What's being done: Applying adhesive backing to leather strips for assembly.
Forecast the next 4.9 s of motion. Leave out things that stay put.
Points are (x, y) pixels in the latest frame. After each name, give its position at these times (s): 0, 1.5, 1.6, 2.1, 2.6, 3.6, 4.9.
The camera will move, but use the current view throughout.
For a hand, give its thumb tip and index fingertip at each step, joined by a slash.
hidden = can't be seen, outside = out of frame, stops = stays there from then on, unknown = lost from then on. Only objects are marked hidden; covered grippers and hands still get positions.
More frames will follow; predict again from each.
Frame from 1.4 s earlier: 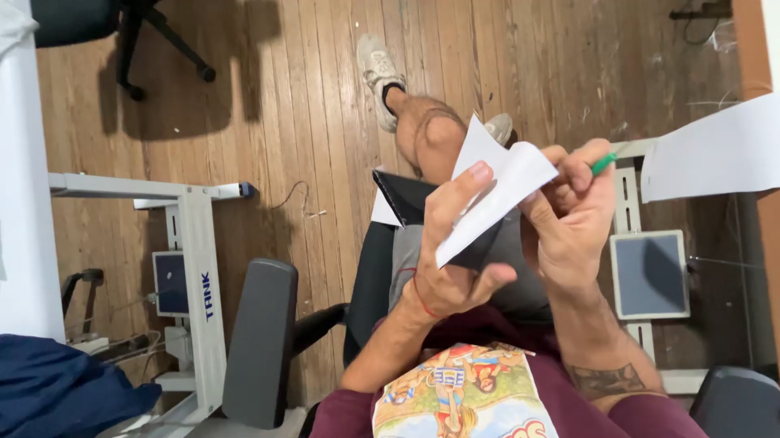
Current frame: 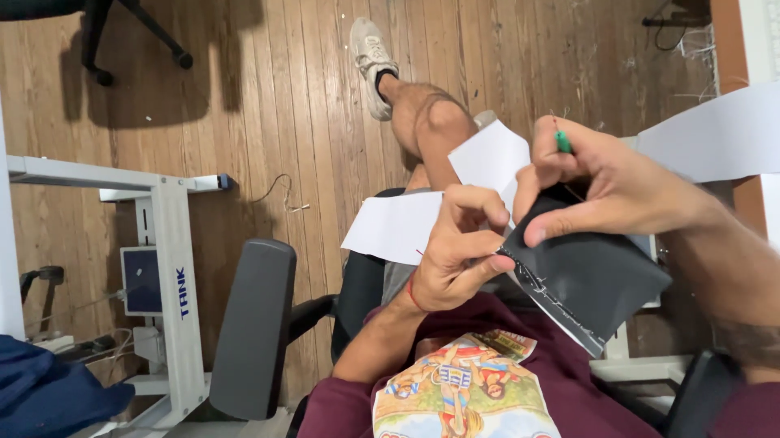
black and white stitched strip: (573, 262) (526, 205) (526, 201) (519, 198) (514, 195) (525, 276) (523, 263)
green seam ripper: (562, 140) (571, 275) (571, 273) (560, 272) (553, 265) (591, 181) (572, 169)
left hand: (505, 262)/(514, 257) (525, 258)/(525, 263) (528, 257)/(533, 257) (522, 267)/(531, 261) (527, 263)/(531, 262) (512, 264)/(524, 254) (507, 243)/(504, 239)
right hand: (531, 238)/(566, 177) (564, 278)/(617, 277) (564, 277)/(614, 272) (554, 274)/(596, 274) (546, 285)/(593, 270) (541, 271)/(593, 222) (521, 241)/(567, 210)

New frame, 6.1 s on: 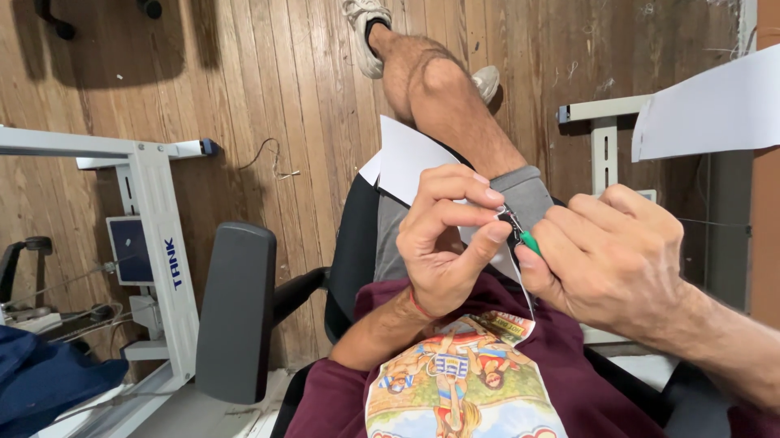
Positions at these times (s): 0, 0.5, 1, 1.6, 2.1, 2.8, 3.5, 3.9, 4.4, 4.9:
black and white stitched strip: (427, 164) (443, 167) (447, 162) (456, 167) (438, 159) (427, 156) (484, 268) (426, 219) (375, 264) (355, 238)
green seam ripper: (526, 238) (549, 216) (594, 163) (611, 178) (579, 173) (554, 180) (524, 140) (523, 79) (605, 131) (569, 28)
left hand: (502, 224)/(491, 224) (523, 239)/(519, 234) (499, 232)/(498, 225) (465, 218)/(473, 216) (460, 223)/(465, 218) (461, 228)/(471, 226) (452, 237)/(452, 217) (414, 195)/(398, 182) (333, 275)/(318, 193) (297, 204)/(296, 185)
right hand: (520, 249)/(567, 260) (548, 234)/(564, 239) (518, 256)/(584, 204) (501, 252)/(587, 208) (494, 254)/(569, 206) (484, 252)/(551, 203) (480, 258)/(532, 191) (419, 160)/(500, 124) (382, 194)/(505, 152) (396, 123)/(502, 87)

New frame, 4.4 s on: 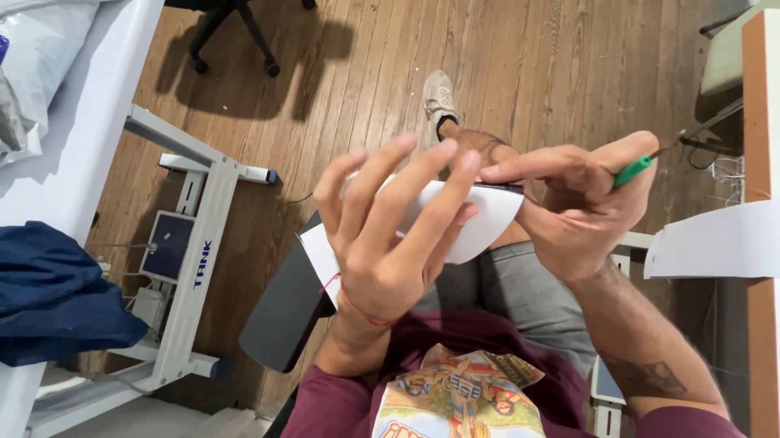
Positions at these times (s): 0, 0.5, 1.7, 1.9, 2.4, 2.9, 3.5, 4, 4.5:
black and white stitched strip: (481, 219) (458, 215) (538, 273) (547, 241) (540, 244) (535, 255) (533, 292) (538, 277) (539, 273)
green seam ripper: (634, 168) (616, 122) (697, 185) (687, 213) (688, 191) (652, 212) (618, 206) (609, 193) (588, 190)
left hand: (476, 199)/(476, 158) (448, 170)/(444, 164) (569, 239)/(579, 221) (576, 249)/(582, 216) (577, 251)/(578, 209) (577, 254)/(580, 226) (578, 272)/(577, 225) (565, 257)/(578, 216) (574, 259)/(574, 218)
right hand: (485, 190)/(575, 172) (497, 157)/(572, 146) (589, 247)/(688, 221) (596, 244)/(674, 233) (584, 250)/(681, 226) (590, 258)/(654, 234) (584, 272)/(639, 236) (587, 261)/(634, 227) (579, 253)/(607, 223)

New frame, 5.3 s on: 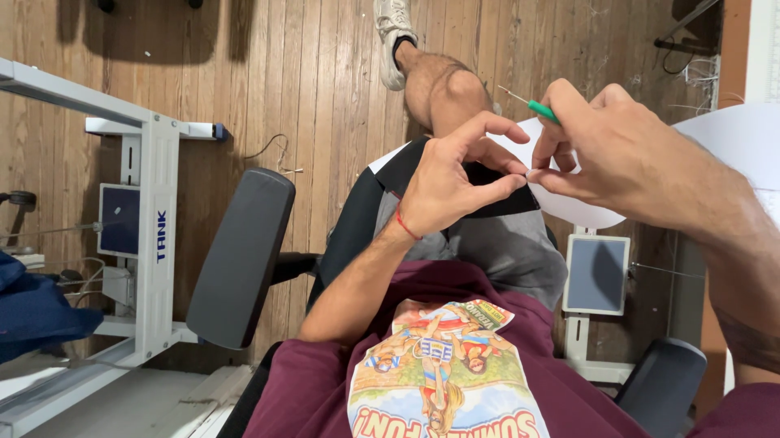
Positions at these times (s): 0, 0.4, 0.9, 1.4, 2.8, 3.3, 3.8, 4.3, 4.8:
black and white stitched strip: (500, 203) (500, 202) (491, 203) (486, 201) (475, 185) (472, 182) (470, 186) stops
green seam ripper: (540, 109) (528, 110) (545, 101) (537, 107) (534, 104) (535, 95) (530, 91) stops
left hand: (519, 179)/(521, 146) (521, 179)/(517, 145) (513, 169)/(502, 144) (514, 162)/(508, 141) (496, 158)/(496, 126) (502, 148)/(486, 121) (492, 165)/(479, 126) (496, 170)/(480, 124) (494, 167)/(473, 122)
right hand: (534, 181)/(558, 147) (528, 182)/(554, 145) (517, 196)/(569, 129) (515, 183)/(549, 133) (494, 166)/(542, 126) (490, 158)/(534, 117) (490, 152)/(530, 115) (490, 151)/(526, 112) (489, 151)/(527, 109)

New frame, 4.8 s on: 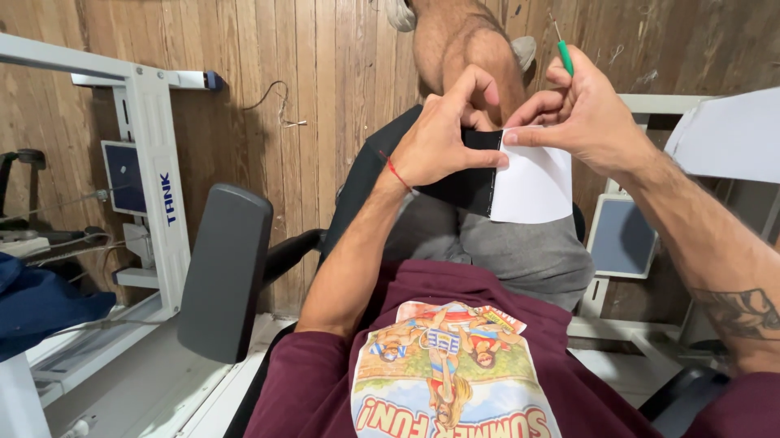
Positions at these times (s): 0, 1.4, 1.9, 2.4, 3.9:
black and white stitched strip: (473, 186) (471, 184) (472, 185) (467, 181) (479, 147)
green seam ripper: (564, 55) (558, 62) (560, 58) (582, 70) (758, 17)
left hand: (510, 165)/(487, 109) (506, 165)/(483, 111) (506, 165)/(483, 109) (491, 155)/(500, 100) (493, 104)/(488, 59)
right hand: (507, 140)/(560, 86) (502, 143)/(550, 97) (505, 137)/(554, 93) (509, 124)/(553, 91) (680, 40)/(710, 9)

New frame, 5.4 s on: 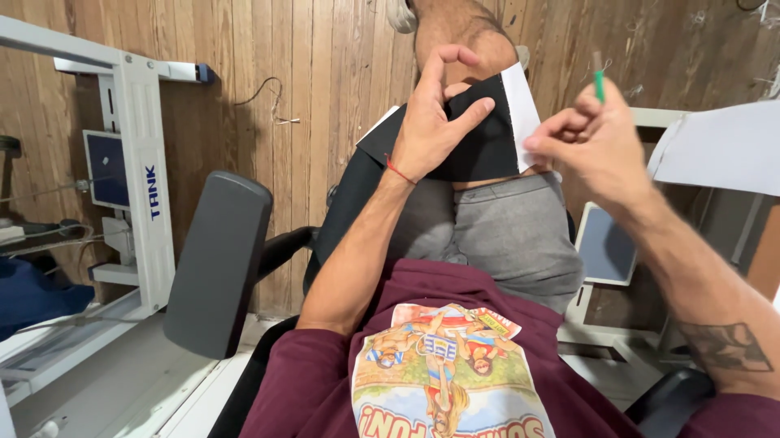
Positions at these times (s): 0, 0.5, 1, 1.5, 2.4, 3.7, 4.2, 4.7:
black and white stitched strip: (481, 146) (486, 145) (539, 151) (581, 146) (518, 163) (494, 143) (498, 204) (440, 129)
green seam ripper: (600, 83) (727, 64) (695, 42) (673, 79) (615, 176) hidden (739, 69) outside
left hand: (489, 100)/(473, 67) (501, 104)/(489, 72) (496, 146)/(485, 102) (442, 145)/(438, 110) (503, 186)/(500, 146) (443, 146)/(417, 77) (482, 203)/(480, 123) outside
right hand: (527, 142)/(582, 117) (616, 101)/(701, 79) (626, 144)/(652, 65) (735, 133)/(775, 90) (508, 191)/(572, 171) (712, 118)/(740, 121) (638, 146)/(697, 100) (594, 110)/(593, 24)

